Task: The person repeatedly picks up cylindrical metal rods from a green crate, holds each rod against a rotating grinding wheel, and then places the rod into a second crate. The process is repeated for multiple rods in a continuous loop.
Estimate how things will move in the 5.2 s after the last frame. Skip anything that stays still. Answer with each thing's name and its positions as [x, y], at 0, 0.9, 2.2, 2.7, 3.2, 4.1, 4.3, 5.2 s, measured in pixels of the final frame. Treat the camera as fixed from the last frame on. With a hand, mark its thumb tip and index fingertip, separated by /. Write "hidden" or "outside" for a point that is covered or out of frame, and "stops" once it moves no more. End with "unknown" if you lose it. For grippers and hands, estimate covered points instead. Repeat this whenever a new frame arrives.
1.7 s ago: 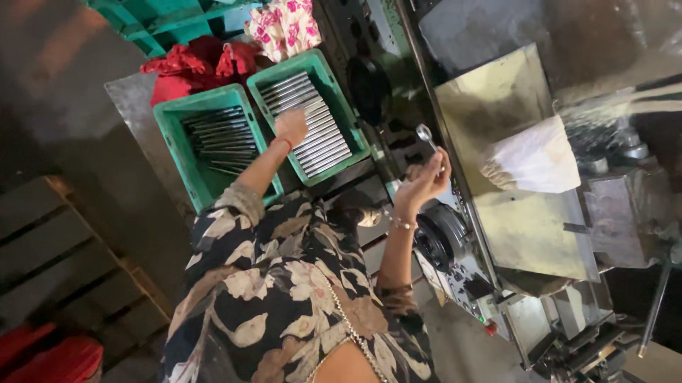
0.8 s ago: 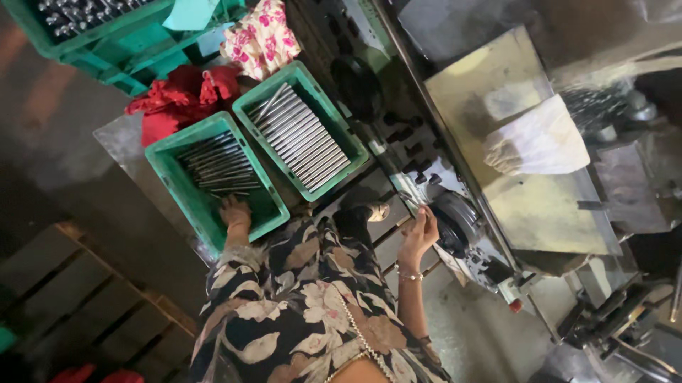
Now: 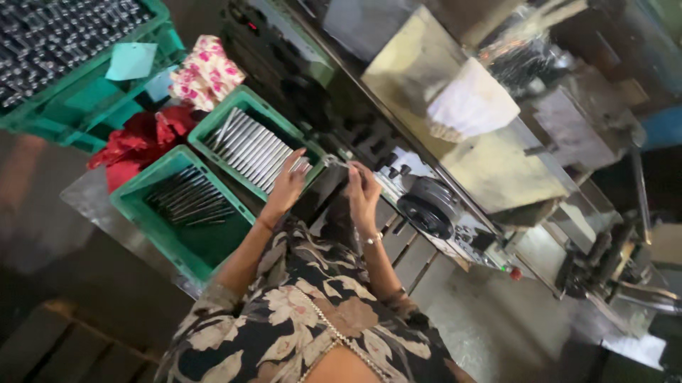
steel rod: [295, 168] [346, 188] [366, 205] [355, 218] [335, 214] [483, 69] [525, 70] [525, 61]
metal ring clamp with screw: [337, 163] [358, 183] [387, 209] [385, 204] [362, 196] [499, 53] [557, 45] hidden
left hand: [299, 166]/[302, 150] [363, 196]/[359, 181] [397, 209]/[390, 209] [394, 202]/[386, 203] [363, 191]/[360, 194] [510, 60]/[502, 59] [566, 31]/[558, 35] [558, 17]/[539, 20]
right hand: [354, 171]/[349, 166] [377, 182]/[367, 197] [386, 235]/[377, 234] [389, 224]/[380, 231] [365, 215]/[366, 223] [619, 202]/[617, 205] [671, 206]/[671, 214] [667, 211]/[650, 219]

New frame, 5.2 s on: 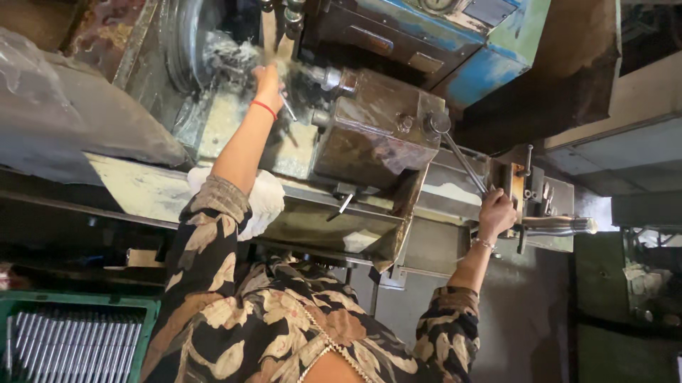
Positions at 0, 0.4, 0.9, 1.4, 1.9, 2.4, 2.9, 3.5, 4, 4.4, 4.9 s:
steel rod: [283, 101] [282, 99] [280, 89] [290, 70] [275, 65] [274, 58] [272, 59] [271, 57] [271, 57] [271, 57] hidden
steel rod: hidden hidden [266, 57] [282, 67] [267, 65] [263, 59] [261, 60] [261, 51] [163, 199] [71, 297] [13, 375]
metal ring clamp with screw: hidden hidden [276, 73] [270, 47] [250, 51] [244, 44] [243, 47] [228, 53] [213, 58] [213, 58] hidden
metal ring clamp with screw: hidden hidden [245, 50] [258, 42] [238, 52] [233, 52] [231, 53] [228, 35] [161, 192] [68, 295] [10, 373]
left hand: [277, 47]/[268, 52] [274, 45]/[266, 49] [273, 44]/[263, 38] [294, 30]/[276, 32] [277, 38]/[244, 34] [268, 32]/[238, 28] [265, 30]/[236, 29] [258, 15]/[242, 19] [184, 192]/[176, 208] [90, 284]/[79, 299] [12, 354]/[16, 374]
right hand: [502, 183]/[495, 191] [502, 182]/[497, 194] [496, 189]/[492, 198] [507, 177]/[503, 189] [507, 176]/[503, 186] [496, 189]/[496, 194] [494, 203]/[493, 211] [428, 266]/[420, 268] [363, 281]/[357, 279] [168, 280]/[170, 285] [39, 341]/[48, 353]

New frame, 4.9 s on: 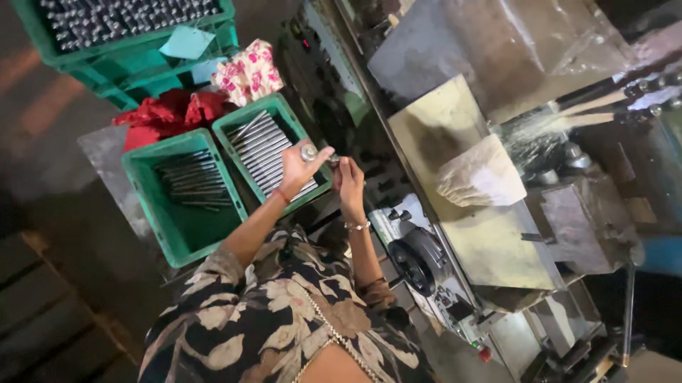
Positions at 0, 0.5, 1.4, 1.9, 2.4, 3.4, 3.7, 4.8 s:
steel rod: [307, 155] [289, 156] [251, 138] [250, 121] [241, 130] stops
steel rod: hidden hidden hidden hidden hidden [196, 208] [236, 186] [329, 197]
metal ring clamp with screw: [314, 153] [293, 154] [373, 179] [387, 229] [379, 227] [351, 236] [332, 222] [339, 200]
left hand: [333, 146]/[314, 156] [311, 141]/[301, 157] [265, 139]/[268, 124] [254, 126]/[252, 105] [220, 141]/[220, 141] [209, 201]/[211, 188] [244, 183]/[240, 174] [347, 210]/[341, 206]
right hand: [344, 153]/[332, 162] [321, 154]/[315, 151] [385, 192]/[385, 188] [391, 232]/[391, 228] [386, 236]/[387, 232] [361, 245]/[362, 241] [343, 232]/[344, 226] [358, 220]/[349, 225]

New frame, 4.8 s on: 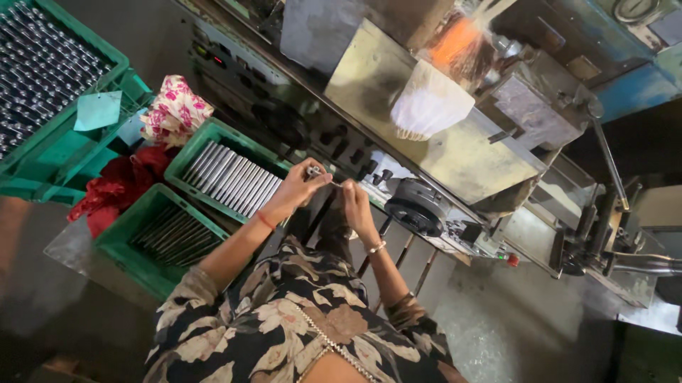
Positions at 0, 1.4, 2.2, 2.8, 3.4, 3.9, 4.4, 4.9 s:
steel rod: hidden hidden hidden hidden hidden hidden [477, 27] [502, 17]
steel rod: [309, 176] [346, 192] [410, 133] [475, 54] [465, 55] [471, 52] [472, 52] [498, 24]
metal ring clamp with screw: hidden hidden hidden hidden hidden hidden [467, 9] outside
metal ring clamp with screw: [320, 174] [365, 184] [447, 107] hidden hidden hidden [485, 34] outside
long metal tailstock lever: [610, 165] [610, 165] [610, 165] [602, 153] [597, 158] [598, 159] [594, 160] [603, 155]
left hand: [330, 179]/[323, 178] [372, 185]/[366, 188] [463, 105]/[457, 107] [505, 1]/[499, 9] [494, 6]/[481, 11] [494, 8]/[494, 2] [491, 11]/[486, 7] [518, 7]/outside
right hand: [345, 183]/[340, 193] [375, 214]/[380, 222] [502, 152]/[509, 159] [638, 168]/[623, 183] [638, 177]/[621, 192] [637, 177]/[620, 192] [629, 181]/[616, 195] [645, 174]/[631, 187]

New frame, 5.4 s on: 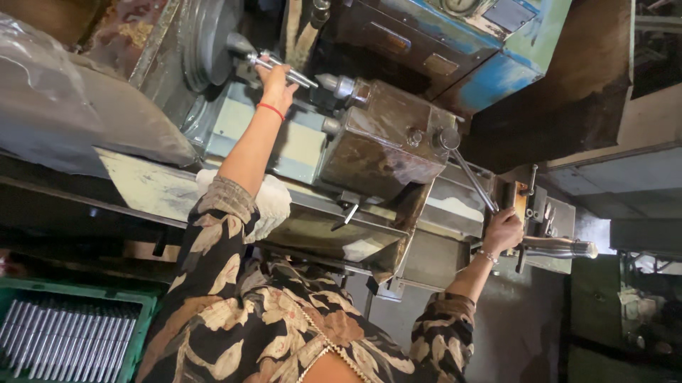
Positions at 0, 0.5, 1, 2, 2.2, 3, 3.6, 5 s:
steel rod: [280, 72] [275, 66] [274, 66] [265, 63] [236, 137] [46, 323] outside outside
metal ring clamp with screw: [254, 60] [250, 57] [249, 57] [228, 28] [230, 103] [47, 316] [33, 375] [134, 311]
metal ring clamp with screw: [266, 57] [261, 55] [262, 54] [250, 66] [247, 69] hidden hidden hidden
long metal tailstock lever: [474, 181] [471, 184] [474, 191] [479, 195] stops
left hand: [292, 57]/[264, 37] [287, 43]/[256, 27] [282, 36]/[257, 30] [253, 24]/[251, 39] [246, 115]/[241, 138] [68, 295]/[63, 310] [37, 361]/outside outside
right hand: [515, 199]/[508, 212] [502, 211]/[498, 220] [494, 230]/[497, 232] [423, 289]/[416, 291] [396, 286]/[389, 284] [164, 290]/[161, 294] [60, 335]/[63, 340] [155, 320]/[157, 309]

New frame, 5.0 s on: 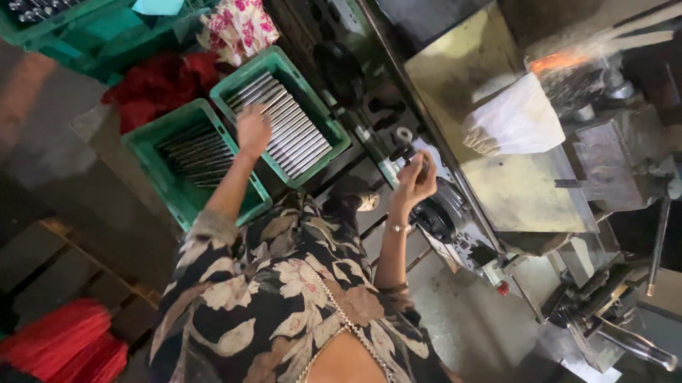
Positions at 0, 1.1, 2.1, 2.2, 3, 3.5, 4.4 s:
steel rod: hidden [262, 149] [355, 175] [347, 171] [377, 187] [365, 214] [315, 203]
metal ring clamp with screw: [407, 140] [375, 169] [369, 170] [369, 159] [388, 183] [394, 198] [333, 175]
left hand: [266, 107]/[266, 102] [267, 142]/[265, 135] [376, 186]/[372, 170] [381, 170]/[371, 164] [405, 194]/[398, 188] [404, 200]/[396, 197] [335, 163]/[322, 174]
right hand: [420, 156]/[419, 151] [384, 182]/[386, 177] [392, 174]/[379, 188] [389, 180]/[383, 185] [403, 204]/[403, 194] [396, 239]/[386, 236] [370, 222]/[371, 230]

